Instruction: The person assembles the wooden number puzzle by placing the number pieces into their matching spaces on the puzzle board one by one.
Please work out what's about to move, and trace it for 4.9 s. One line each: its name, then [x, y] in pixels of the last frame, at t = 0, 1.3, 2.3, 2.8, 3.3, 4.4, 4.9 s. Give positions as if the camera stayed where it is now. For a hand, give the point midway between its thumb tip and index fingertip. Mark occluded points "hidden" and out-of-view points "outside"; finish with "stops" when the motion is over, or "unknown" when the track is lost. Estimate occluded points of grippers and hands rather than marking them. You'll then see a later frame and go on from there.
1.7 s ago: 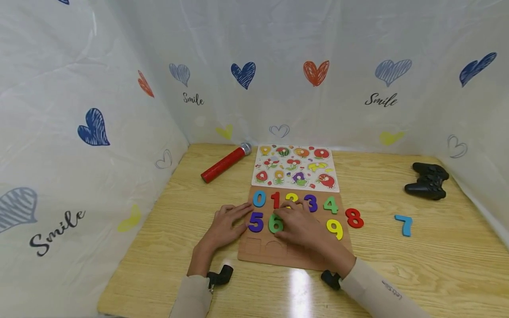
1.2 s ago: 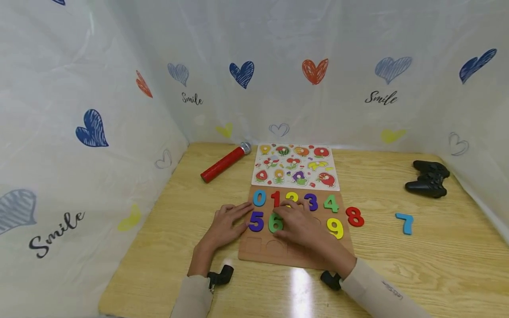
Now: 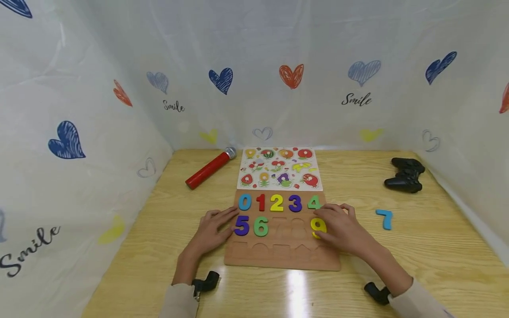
blue number 7 piece: [386, 218] hidden [386, 219] [386, 218] [385, 217] [373, 218] [359, 219]
right hand: [313, 226] [363, 224] [382, 223] [383, 221] [382, 220] [371, 222] [358, 224]

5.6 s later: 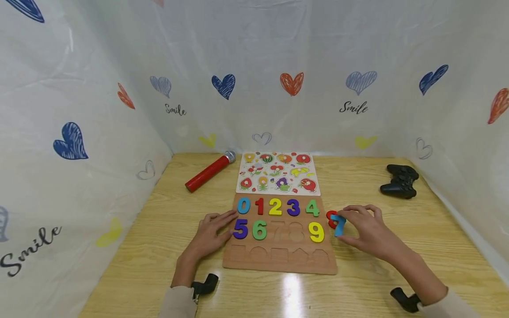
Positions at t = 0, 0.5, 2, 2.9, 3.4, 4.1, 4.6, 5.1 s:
blue number 7 piece: [339, 224] [328, 225] [302, 228] [290, 229] [284, 228] [279, 227] stops
right hand: [337, 230] [325, 230] [297, 233] [286, 233] [280, 232] [274, 230] [274, 232] [283, 228]

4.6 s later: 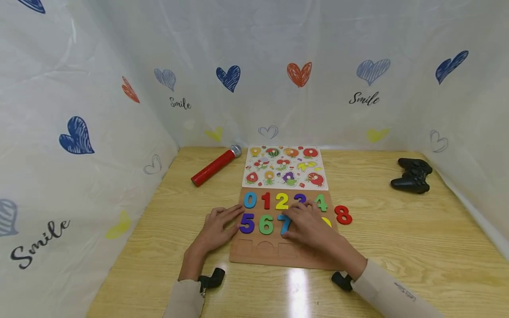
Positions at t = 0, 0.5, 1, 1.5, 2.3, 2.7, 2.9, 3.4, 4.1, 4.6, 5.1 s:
red number 8 piece: [343, 215] [343, 215] [343, 216] [343, 217] [344, 214] [343, 215] [343, 215] [337, 216] [325, 219] [318, 221] [311, 222]
right hand: [280, 227] [289, 224] [314, 220] [331, 217] [340, 216] [340, 216] [339, 216] [334, 218] [321, 223] [314, 223] [307, 225]

